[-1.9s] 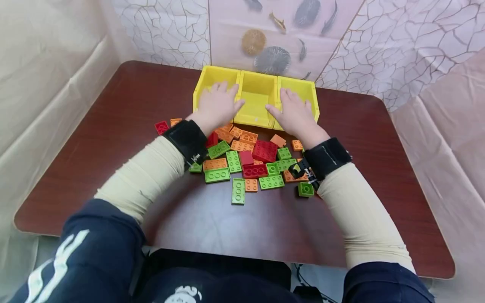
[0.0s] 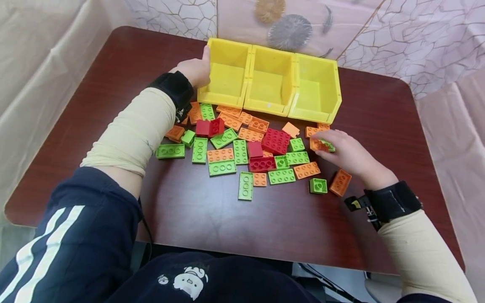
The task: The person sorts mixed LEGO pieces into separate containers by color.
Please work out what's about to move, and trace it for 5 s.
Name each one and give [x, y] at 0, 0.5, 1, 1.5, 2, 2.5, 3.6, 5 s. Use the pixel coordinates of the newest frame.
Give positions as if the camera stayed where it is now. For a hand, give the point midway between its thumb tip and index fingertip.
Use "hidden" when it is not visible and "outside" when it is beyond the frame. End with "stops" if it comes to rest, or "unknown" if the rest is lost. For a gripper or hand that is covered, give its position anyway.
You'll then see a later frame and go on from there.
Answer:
flat orange rectangular LEGO plate: [318, 145] [314, 100] [303, 102] [304, 105] [305, 107] [305, 107] [305, 107] hidden
flat orange rectangular LEGO plate: [314, 131] [314, 131] [314, 131] [314, 131] [314, 131] [315, 133] [321, 115] [305, 104]
right hand: [317, 145] [315, 105] [304, 104] [302, 106] [306, 104] [316, 132] [320, 118] [304, 109]

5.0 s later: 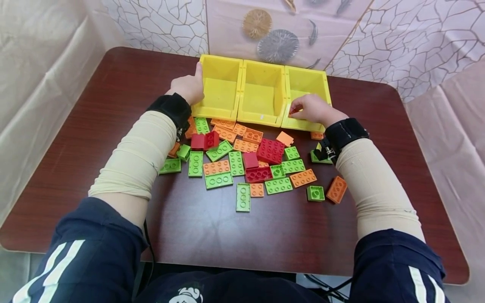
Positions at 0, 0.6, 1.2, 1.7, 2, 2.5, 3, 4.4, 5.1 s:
flat orange rectangular LEGO plate: [303, 178] [303, 178] [303, 178] [303, 177] [303, 179] [303, 170] [309, 119] [296, 102] [294, 106]
right hand: [295, 117] [295, 113] [314, 137] [304, 179] [302, 184] [303, 174] [309, 123] [297, 107] [294, 108]

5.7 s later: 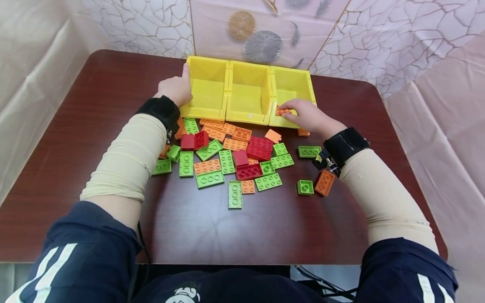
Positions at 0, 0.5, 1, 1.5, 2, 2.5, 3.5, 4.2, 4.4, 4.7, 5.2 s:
long orange LEGO brick: [324, 183] [324, 183] [324, 183] [327, 185] [324, 180] [314, 154] [286, 103] [284, 105] stops
right hand: [285, 114] [300, 130] [325, 157] [330, 181] [328, 179] [318, 155] [291, 105] [286, 106] [286, 106] [288, 109] [306, 127]

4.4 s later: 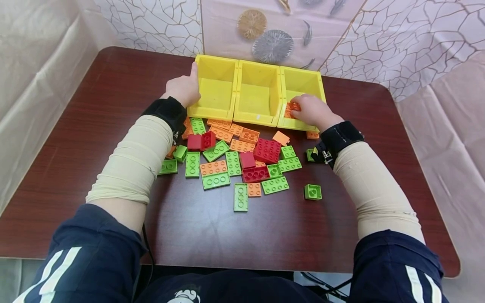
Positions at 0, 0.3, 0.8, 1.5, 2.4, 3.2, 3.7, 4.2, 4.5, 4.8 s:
small orange square LEGO plate: [312, 135] [312, 135] [312, 135] [308, 138] [305, 144] [310, 113] [308, 113] [307, 115] stops
right hand: [296, 108] [298, 110] [316, 130] [311, 142] [306, 145] [311, 115] [311, 117] [309, 120] [308, 118] [304, 122]

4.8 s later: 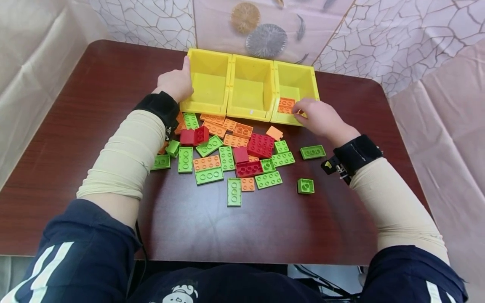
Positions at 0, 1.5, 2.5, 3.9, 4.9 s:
orange square LEGO brick: [274, 133] [290, 126] [287, 88] [283, 96] [283, 96]
right hand: [297, 117] [296, 129] [289, 92] [283, 131] [248, 192]

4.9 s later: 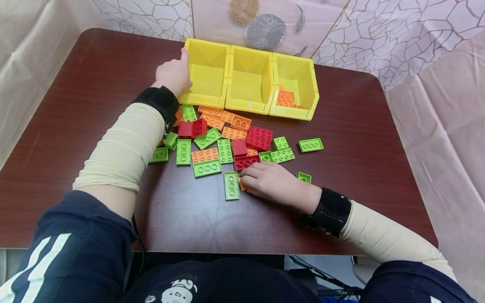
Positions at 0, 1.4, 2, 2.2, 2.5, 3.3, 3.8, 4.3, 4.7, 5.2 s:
small orange square LEGO plate: [242, 183] [302, 101] [301, 102] stops
flat orange rectangular LEGO plate: [241, 123] [241, 123] [241, 123] [241, 123] [241, 123] [241, 122] [241, 123] [269, 115] [291, 109] [298, 84]
right hand: [247, 186] [306, 105] [303, 108] [302, 108] [297, 103] [245, 123] [245, 126] [272, 117] [295, 112] [300, 86]

